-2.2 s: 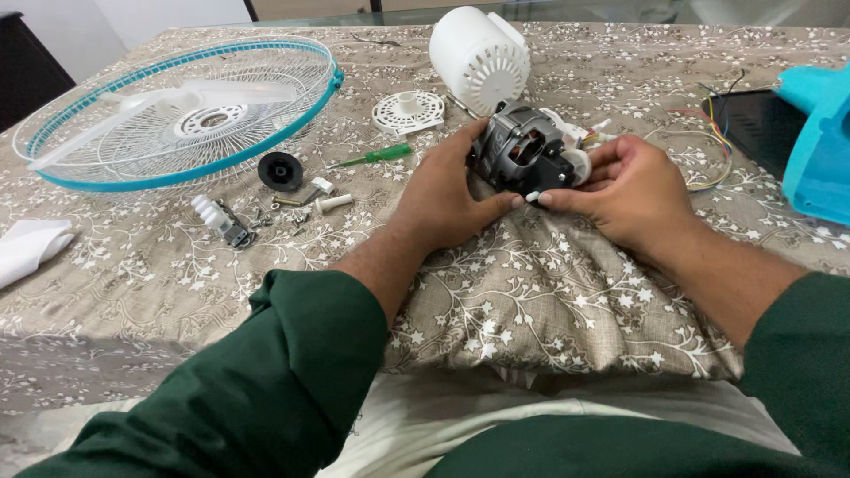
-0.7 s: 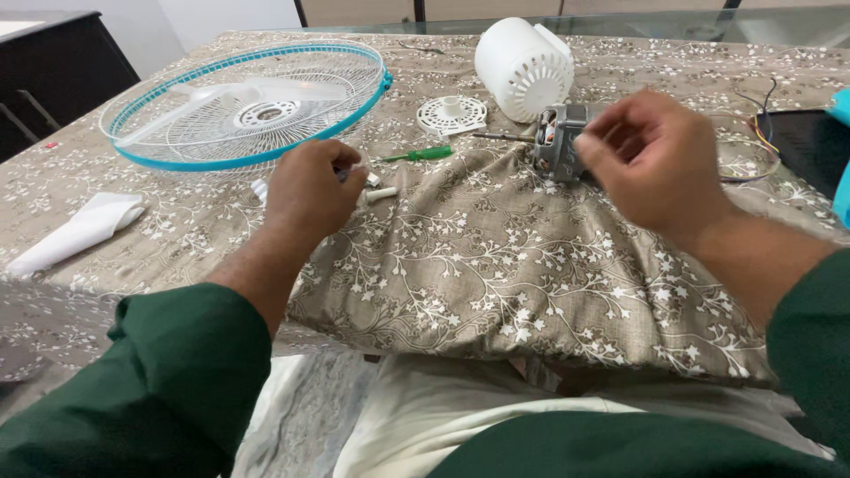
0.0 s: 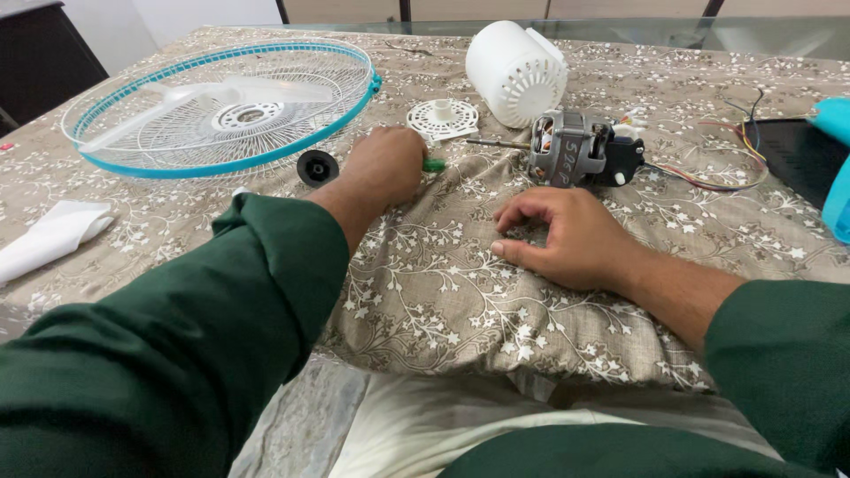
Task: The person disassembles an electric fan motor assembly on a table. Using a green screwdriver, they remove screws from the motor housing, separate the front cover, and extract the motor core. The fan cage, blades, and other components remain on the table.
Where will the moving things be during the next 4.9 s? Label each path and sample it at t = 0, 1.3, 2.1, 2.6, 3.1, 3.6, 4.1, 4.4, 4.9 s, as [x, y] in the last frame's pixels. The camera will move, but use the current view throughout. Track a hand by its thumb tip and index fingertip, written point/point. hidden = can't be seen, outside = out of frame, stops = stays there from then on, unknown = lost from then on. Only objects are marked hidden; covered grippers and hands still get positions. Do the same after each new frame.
metal fan motor with black gearbox: [579, 150] [617, 150] [617, 144] [618, 143] [617, 134] [616, 139] [624, 148] stops
green-handled screwdriver: [430, 165] [663, 215] [633, 202] [640, 202] [689, 177] [674, 191] [677, 191] [663, 206] [632, 212]
left hand: [408, 175]/[417, 166] [611, 146]/[617, 114] [616, 156]/[620, 131] [616, 158]/[617, 131] [616, 161]/[623, 139] [613, 165]/[622, 142] [615, 172]/[626, 129] [607, 181]/[621, 128] [601, 177]/[622, 133]
right hand: [500, 252]/[507, 234] [669, 180]/[641, 196] [636, 189]/[629, 196] [639, 185]/[630, 197] [669, 149]/[637, 154] [639, 162]/[624, 171] [665, 151]/[642, 172] [662, 170]/[629, 179] [635, 182]/[625, 196]

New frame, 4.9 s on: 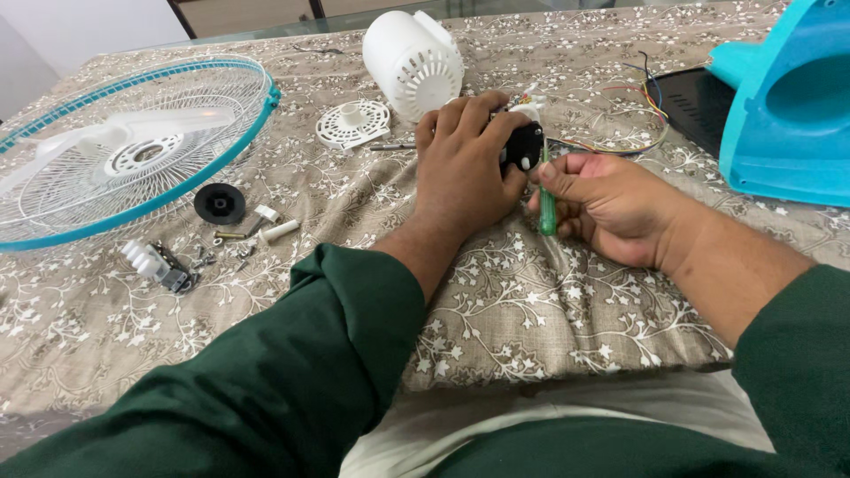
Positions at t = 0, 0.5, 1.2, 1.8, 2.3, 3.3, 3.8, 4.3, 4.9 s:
green-handled screwdriver: [547, 199] [552, 190] [555, 178] stops
left hand: [512, 166]/[522, 120] [517, 166]/[521, 120] [555, 232]/[516, 103] [556, 224]/[512, 105] [560, 222]/[513, 100] [563, 215]/[518, 97] [561, 216]/[515, 98] stops
right hand: [545, 168]/[539, 182] [547, 158]/[537, 173] [536, 146]/[538, 165] [559, 160]/[534, 167] [561, 151]/[530, 170] [551, 153]/[548, 163] [553, 147]/[537, 160] [557, 157]/[531, 161] [562, 164]/[529, 167]

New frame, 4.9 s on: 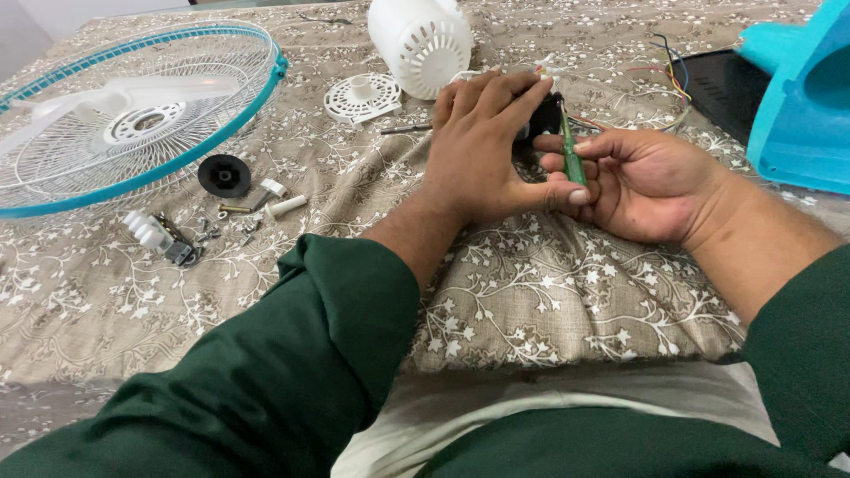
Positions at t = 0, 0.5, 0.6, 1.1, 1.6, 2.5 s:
left hand: [578, 205]/[538, 79] [579, 205]/[538, 80] [579, 204]/[537, 80] [578, 205]/[538, 81] [578, 196]/[539, 77] [568, 204]/[559, 48]
right hand: [585, 146]/[548, 148] [586, 147]/[556, 150] [585, 147]/[556, 149] [584, 145]/[557, 149] [594, 129]/[560, 146] [572, 142]/[568, 152]

